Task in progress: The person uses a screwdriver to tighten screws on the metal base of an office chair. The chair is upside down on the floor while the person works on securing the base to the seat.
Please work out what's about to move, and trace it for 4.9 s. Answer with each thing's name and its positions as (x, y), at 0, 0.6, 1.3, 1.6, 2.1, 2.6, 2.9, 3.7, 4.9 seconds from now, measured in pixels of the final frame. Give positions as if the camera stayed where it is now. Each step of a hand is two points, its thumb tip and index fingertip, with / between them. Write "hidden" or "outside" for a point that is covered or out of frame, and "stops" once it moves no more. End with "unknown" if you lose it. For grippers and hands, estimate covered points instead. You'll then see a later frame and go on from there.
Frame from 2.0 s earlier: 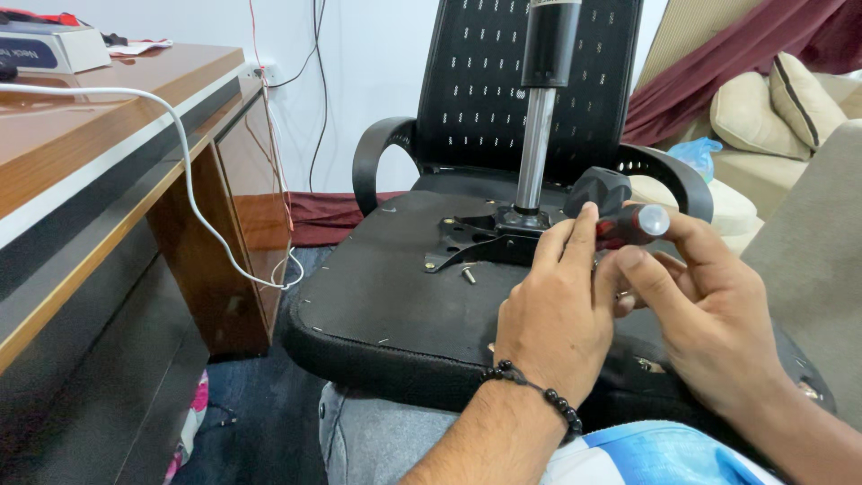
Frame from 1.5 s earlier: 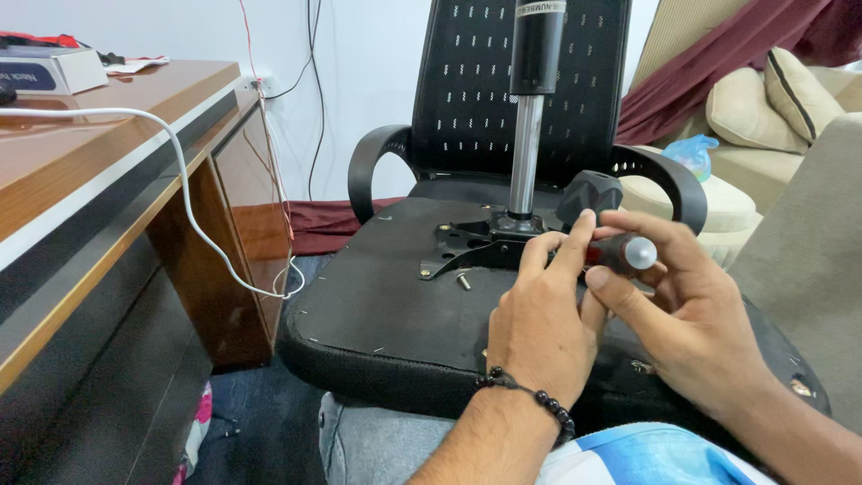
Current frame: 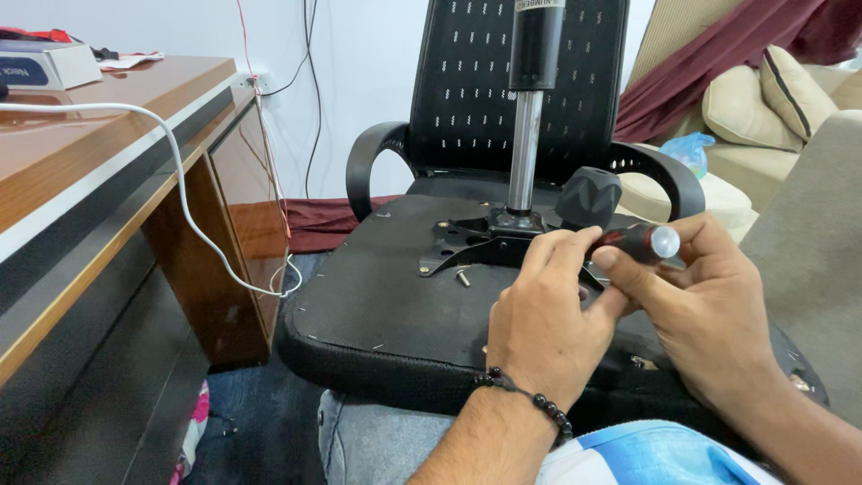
black and red screwdriver: (630, 244) (610, 258) (631, 260) (622, 246) (614, 245) (615, 259) (613, 262) (616, 257) (589, 293)
left hand: (628, 293)/(595, 237) (609, 285)/(586, 230) (634, 289)/(595, 249) (638, 281)/(591, 241) (619, 281)/(590, 235) (610, 289)/(591, 240) (617, 289)/(588, 234) (628, 285)/(589, 244) (601, 291)/(589, 258)
right hand: (615, 257)/(638, 242) (600, 283)/(612, 240) (612, 266)/(634, 241) (624, 268)/(622, 216) (619, 278)/(615, 225) (606, 284)/(603, 237) (604, 284)/(611, 243) (611, 284)/(604, 232) (597, 309)/(564, 265)

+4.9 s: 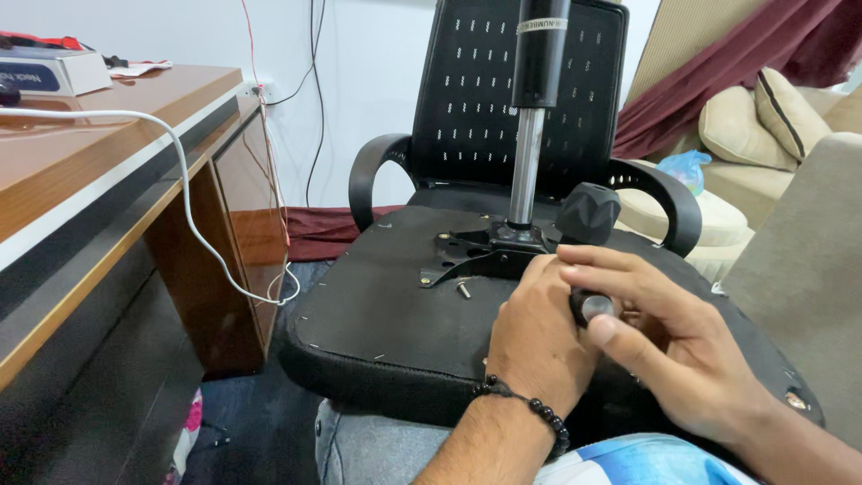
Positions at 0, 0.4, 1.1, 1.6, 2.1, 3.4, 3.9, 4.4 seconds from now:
black and red screwdriver: (590, 306) (608, 284) (616, 276) (628, 268) (626, 280) (607, 285) (625, 269) (618, 250)
left hand: (602, 303)/(591, 271) (612, 305)/(603, 259) (630, 298)/(596, 259) (622, 299)/(603, 245) (632, 309)/(608, 244) (615, 304)/(588, 250) (628, 298)/(603, 241) (629, 291)/(594, 235)
right hand: (599, 321)/(566, 278) (606, 304)/(618, 252) (629, 300)/(623, 247) (624, 288)/(625, 250) (615, 293)/(624, 249) (600, 309)/(619, 259) (621, 289)/(643, 257) (633, 280)/(638, 219)

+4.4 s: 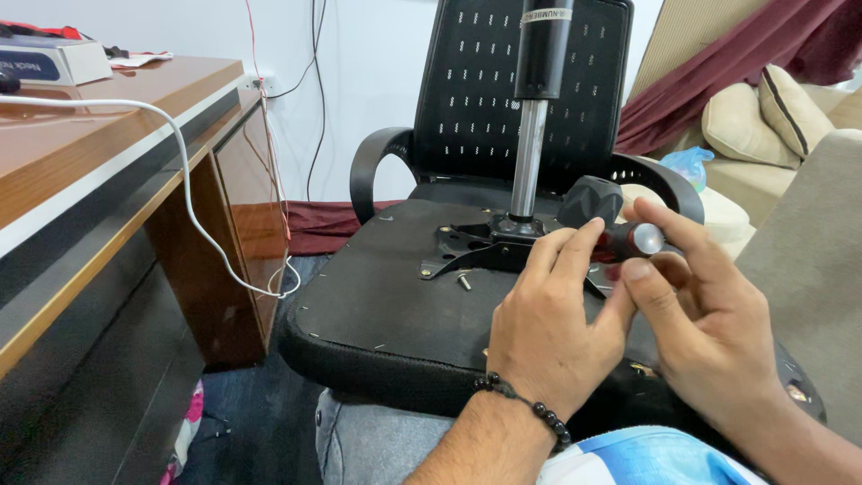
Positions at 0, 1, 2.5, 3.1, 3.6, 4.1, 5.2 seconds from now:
black and red screwdriver: (621, 242) (641, 276) (632, 251) (628, 249) (617, 261) (622, 262) (617, 270)
left hand: (632, 285)/(596, 227) (629, 298)/(606, 256) (629, 279)/(596, 218) (623, 275)/(598, 217) (621, 299)/(590, 224) (619, 293)/(595, 243) (628, 294)/(597, 251)
right hand: (636, 273)/(641, 211) (616, 283)/(630, 245) (639, 270)/(627, 227) (639, 274)/(627, 231) (621, 295)/(621, 248) (624, 293)/(615, 235) (630, 298)/(619, 250)

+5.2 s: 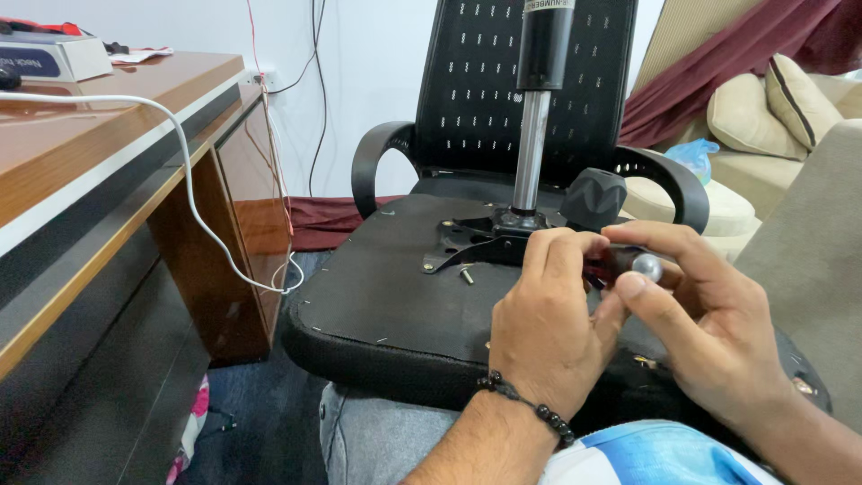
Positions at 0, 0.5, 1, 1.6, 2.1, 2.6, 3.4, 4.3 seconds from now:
right hand: (633, 292)/(622, 244) (628, 288)/(624, 238) (619, 287)/(645, 256) (627, 274)/(639, 243) (637, 262)/(656, 245) (623, 287)/(634, 235) (615, 291)/(625, 236) (618, 284)/(628, 232)

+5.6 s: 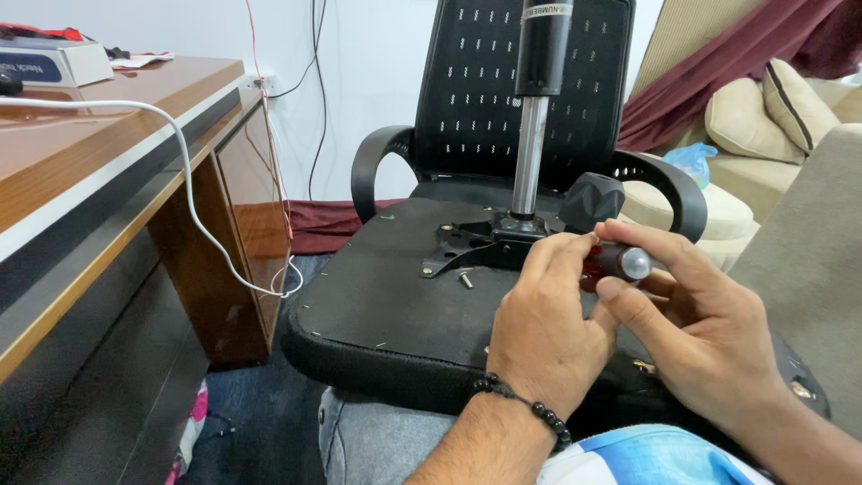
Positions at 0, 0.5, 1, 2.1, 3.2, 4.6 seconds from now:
black and red screwdriver: (610, 261) (604, 268) (611, 265) (618, 275) (615, 271) (629, 262)
left hand: (616, 294)/(592, 242) (616, 308)/(591, 255) (608, 290)/(594, 241) (617, 298)/(593, 253) (612, 296)/(598, 250) (637, 294)/(605, 254)
right hand: (615, 296)/(612, 228) (603, 305)/(600, 241) (617, 301)/(610, 240) (613, 297)/(604, 253) (610, 298)/(596, 235) (622, 284)/(622, 237)

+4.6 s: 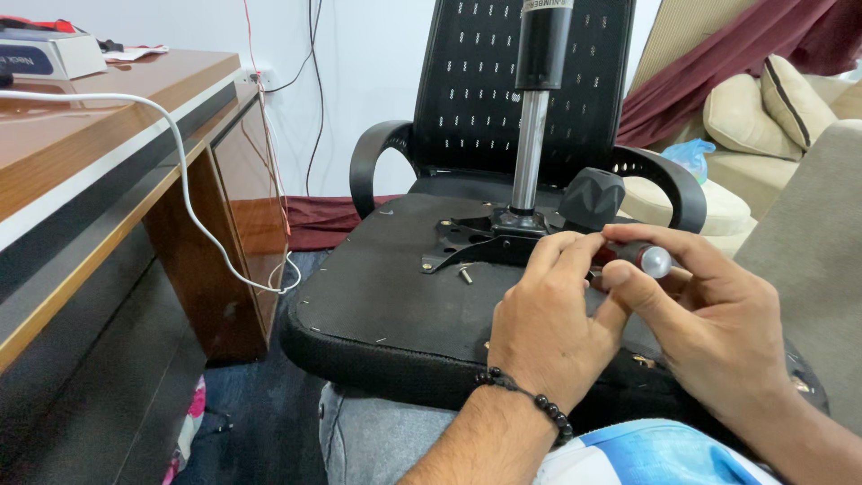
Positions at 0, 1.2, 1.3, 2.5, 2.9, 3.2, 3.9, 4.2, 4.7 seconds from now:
black and red screwdriver: (629, 256) (631, 253) (631, 253) (610, 266) (635, 253) (622, 243) (623, 259) (629, 259) (631, 250)
left hand: (636, 289)/(604, 249) (631, 283)/(606, 243) (634, 283)/(608, 240) (635, 286)/(599, 248) (637, 287)/(603, 247) (633, 284)/(597, 232) (624, 290)/(606, 236) (623, 294)/(602, 245) (632, 290)/(592, 235)
right hand: (621, 279)/(622, 232) (640, 281)/(632, 228) (643, 277)/(634, 221) (636, 287)/(620, 240) (645, 261)/(667, 244) (641, 277)/(642, 230) (628, 298)/(625, 231) (618, 273)/(651, 243) (619, 280)/(622, 224)

